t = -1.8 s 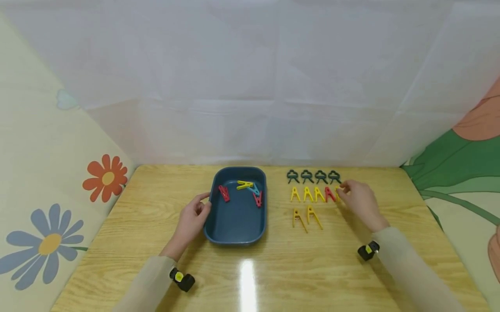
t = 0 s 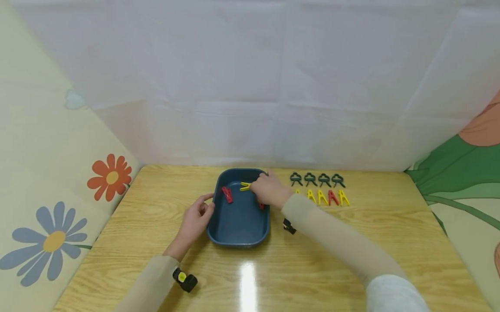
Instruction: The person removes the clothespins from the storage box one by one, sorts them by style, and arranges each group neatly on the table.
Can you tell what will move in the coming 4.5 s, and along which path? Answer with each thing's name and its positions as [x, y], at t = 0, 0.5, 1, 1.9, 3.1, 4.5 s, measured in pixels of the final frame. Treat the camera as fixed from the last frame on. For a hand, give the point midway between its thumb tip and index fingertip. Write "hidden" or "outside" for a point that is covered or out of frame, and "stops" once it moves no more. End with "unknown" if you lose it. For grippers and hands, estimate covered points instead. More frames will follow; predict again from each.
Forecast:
red clothespin: [261, 205] [260, 206] [251, 205] [250, 204] [246, 194] [315, 182]
right hand: [241, 196] [240, 199] [238, 202] [241, 198] [237, 195] [304, 184]

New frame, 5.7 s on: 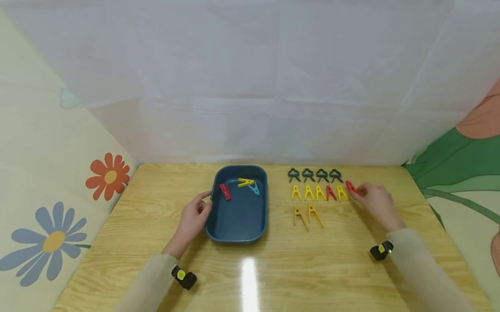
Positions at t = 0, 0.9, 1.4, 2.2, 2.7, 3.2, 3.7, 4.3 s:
right hand: [336, 192] [334, 195] [334, 196] [330, 187] [306, 179] [274, 176] [243, 175] [232, 184]

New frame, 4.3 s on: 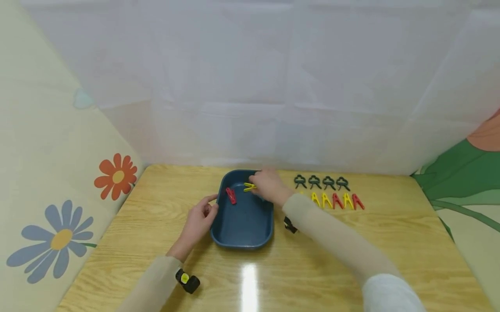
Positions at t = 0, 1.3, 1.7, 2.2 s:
right hand: [237, 188] [229, 192] [227, 191] [231, 186]

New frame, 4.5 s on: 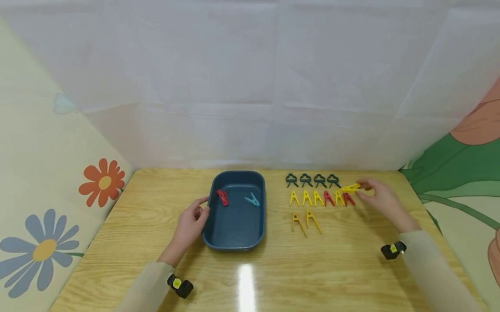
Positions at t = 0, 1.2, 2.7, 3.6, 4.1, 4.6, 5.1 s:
yellow clothespin: [352, 188] [360, 197] stops
right hand: [337, 186] [345, 202] [343, 197] [287, 179] [248, 180] [230, 189] [230, 191]

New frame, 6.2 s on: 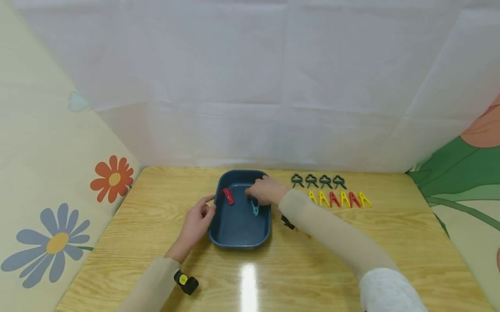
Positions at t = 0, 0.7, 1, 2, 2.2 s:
light blue clothespin: [255, 207] [248, 207] [247, 205] [269, 187] [282, 184]
right hand: [236, 198] [235, 203] [234, 201] [259, 188] [269, 186]

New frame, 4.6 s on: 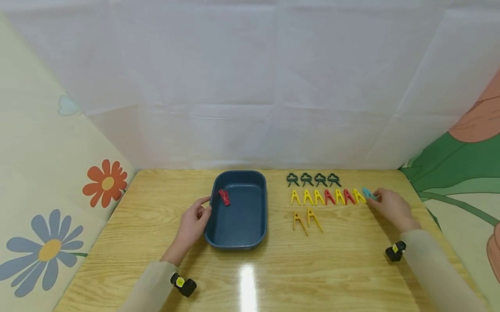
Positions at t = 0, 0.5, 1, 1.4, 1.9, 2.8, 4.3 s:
right hand: [353, 198] [354, 199] [353, 199] [349, 191] [325, 185] [273, 177] [211, 193]

